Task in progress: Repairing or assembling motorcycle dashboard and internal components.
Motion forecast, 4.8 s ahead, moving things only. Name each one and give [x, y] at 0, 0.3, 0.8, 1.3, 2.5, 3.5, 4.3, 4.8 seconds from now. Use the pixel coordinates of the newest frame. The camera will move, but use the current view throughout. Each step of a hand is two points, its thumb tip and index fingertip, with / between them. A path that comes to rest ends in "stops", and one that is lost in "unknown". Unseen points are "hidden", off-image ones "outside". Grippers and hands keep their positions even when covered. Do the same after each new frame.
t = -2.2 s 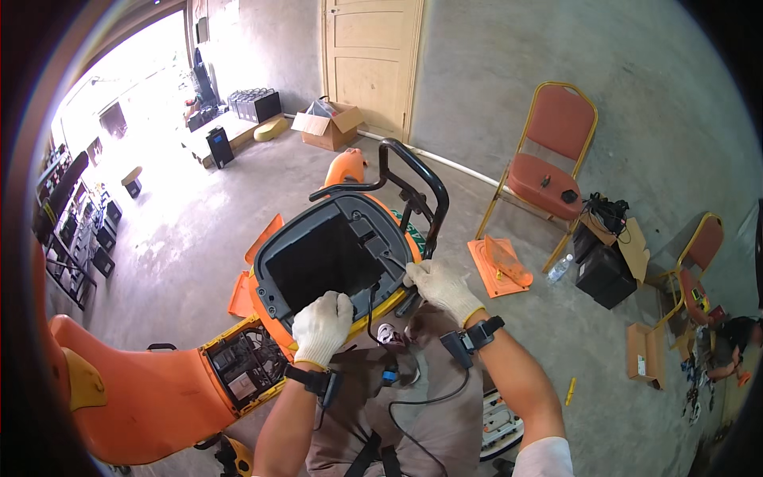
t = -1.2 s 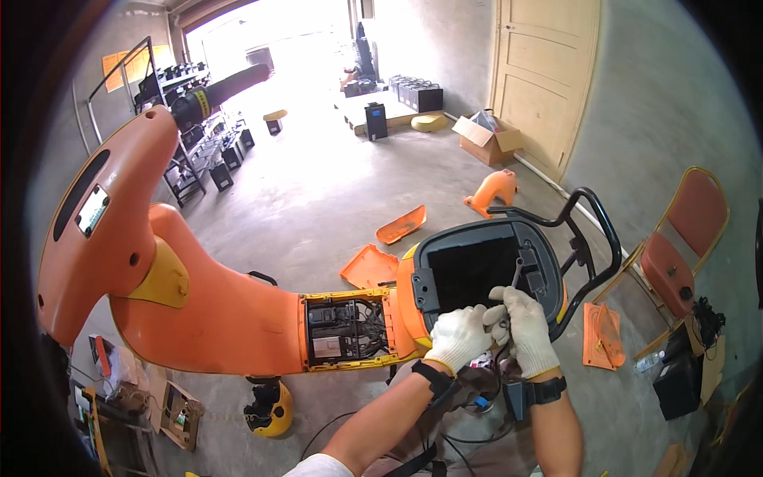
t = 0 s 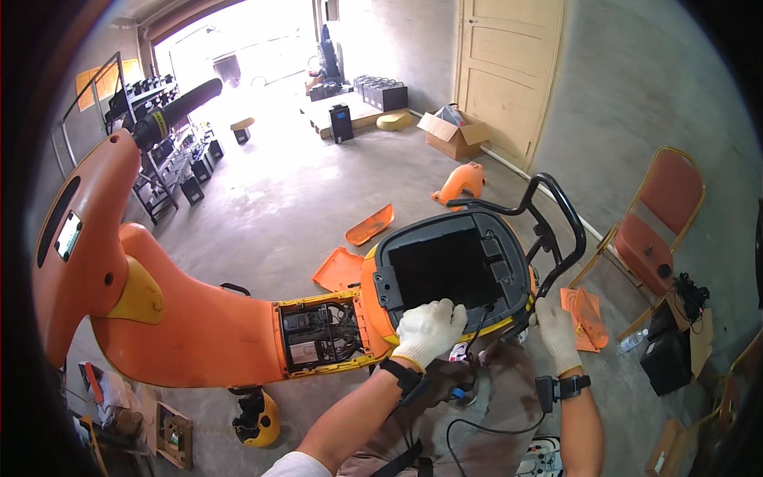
dark metal wrench: [525, 293] [524, 290] [515, 290] [512, 283] [490, 282] [516, 289] [514, 291] [487, 266]
right hand: [541, 301]/[535, 323] [539, 299]/[533, 317] [526, 294]/[523, 316] [520, 288]/[523, 308] [487, 279]/[470, 287] [526, 288]/[531, 312] [523, 296]/[523, 327] [482, 269]/[473, 268]

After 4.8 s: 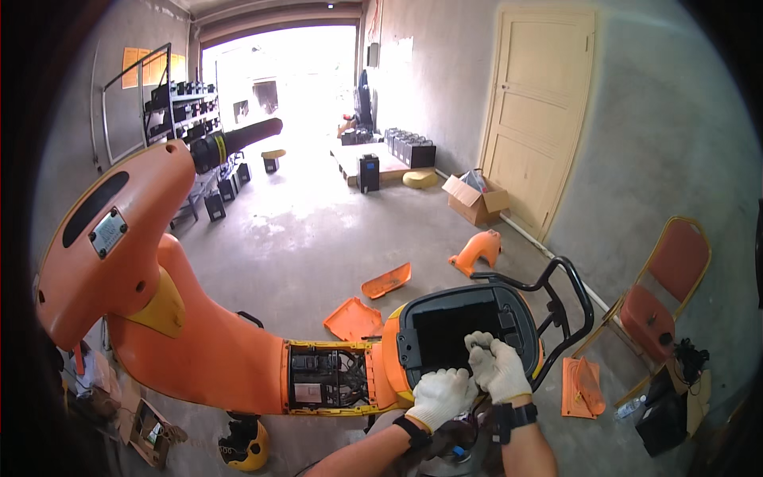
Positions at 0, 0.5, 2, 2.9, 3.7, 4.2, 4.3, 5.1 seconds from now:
dark metal wrench: [501, 335] [499, 353] [499, 347] [522, 362] [504, 363] [498, 330] [483, 341] [526, 363]
left hand: [473, 382]/[458, 385] [468, 382]/[456, 383] [467, 389]/[455, 384] [470, 380]/[453, 384] [469, 384]/[453, 385] [457, 392]/[451, 377] [463, 392]/[451, 381] [470, 381]/[453, 385]
right hand: [495, 338]/[487, 337] [504, 374]/[491, 375] [490, 345]/[479, 348] [531, 370]/[521, 380] [503, 365]/[490, 379] [475, 322]/[460, 322] [463, 351]/[445, 351] [538, 371]/[533, 394]

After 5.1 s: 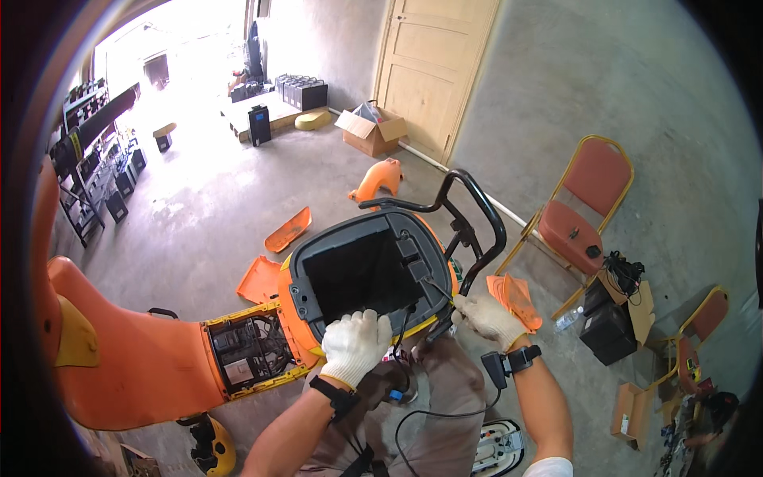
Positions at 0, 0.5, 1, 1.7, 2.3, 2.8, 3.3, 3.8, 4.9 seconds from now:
dark metal wrench: [441, 291] [413, 293] [384, 274] [444, 290] [445, 290] [446, 289] [444, 292] [403, 267] [436, 288]
left hand: [384, 321]/[368, 329] [381, 329]/[370, 324] [385, 335]/[373, 332] [385, 321]/[372, 329] [385, 321]/[373, 330] [387, 321]/[374, 329] [386, 322]/[374, 329] [389, 328]/[375, 327] [399, 329]/[373, 315]
right hand: [456, 298]/[457, 322] [402, 295]/[390, 312] [361, 293]/[349, 304] [458, 297]/[456, 323] [460, 297]/[469, 318] [459, 300]/[471, 323] [456, 303]/[463, 328] [397, 273]/[382, 279] [452, 292]/[448, 316]

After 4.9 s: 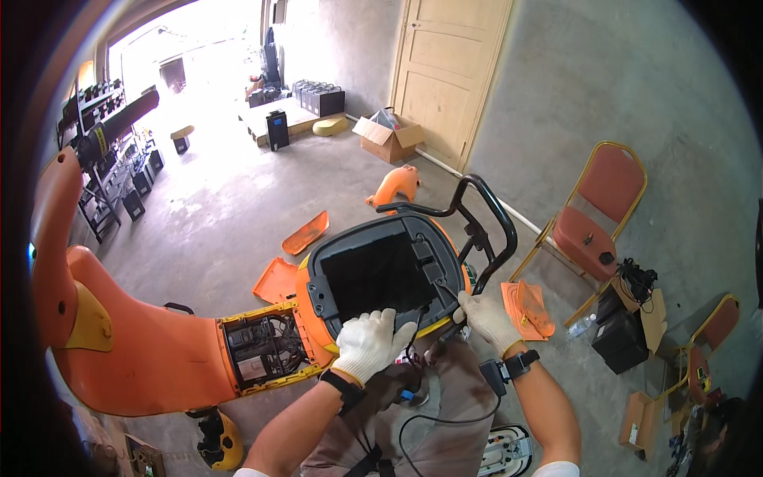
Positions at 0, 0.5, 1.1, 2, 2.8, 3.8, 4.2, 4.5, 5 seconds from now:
dark metal wrench: [449, 291] [450, 291] [455, 300] [450, 295] [450, 299] [441, 295] [439, 291] [438, 293] [415, 265]
left hand: [412, 329]/[387, 316] [419, 331]/[385, 323] [424, 341]/[388, 325] [413, 344]/[391, 317] [417, 340]/[390, 329] [412, 347]/[393, 321] [407, 349]/[391, 316] [411, 346]/[390, 315] [396, 345]/[386, 328]
right hand: [464, 295]/[461, 319] [465, 295]/[468, 323] [466, 309]/[455, 323] [458, 301]/[450, 321] [464, 304]/[447, 317] [439, 307]/[452, 326] [441, 300]/[438, 317] [446, 302]/[429, 320] [410, 275]/[399, 306]

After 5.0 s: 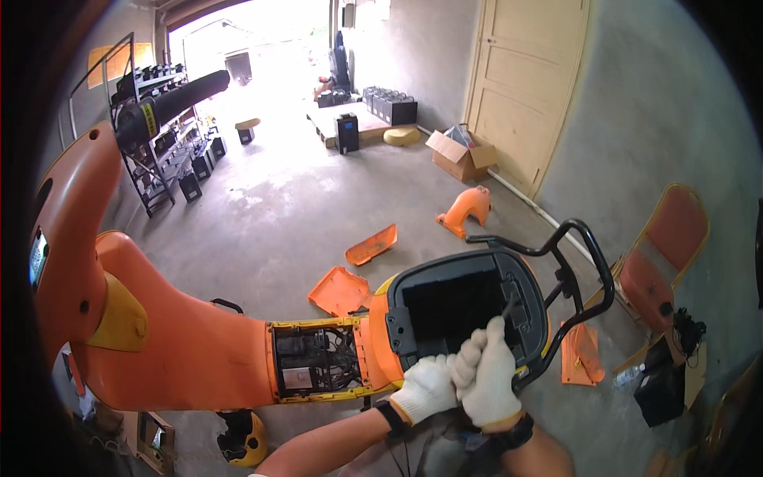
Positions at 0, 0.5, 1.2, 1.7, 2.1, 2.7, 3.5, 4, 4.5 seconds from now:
dark metal wrench: [507, 310] [514, 348] [530, 334] [531, 335] [532, 336] [526, 337] [529, 332] stops
left hand: [464, 384]/[456, 365] [481, 387]/[458, 365] stops
right hand: [499, 319]/[485, 351] [529, 357]/[508, 372] [542, 340]/[542, 374] [540, 342]/[541, 376] [541, 344]/[537, 373] [538, 351]/[519, 374] [541, 336]/[540, 359] [540, 337]/[541, 361] [537, 339]/[548, 357]

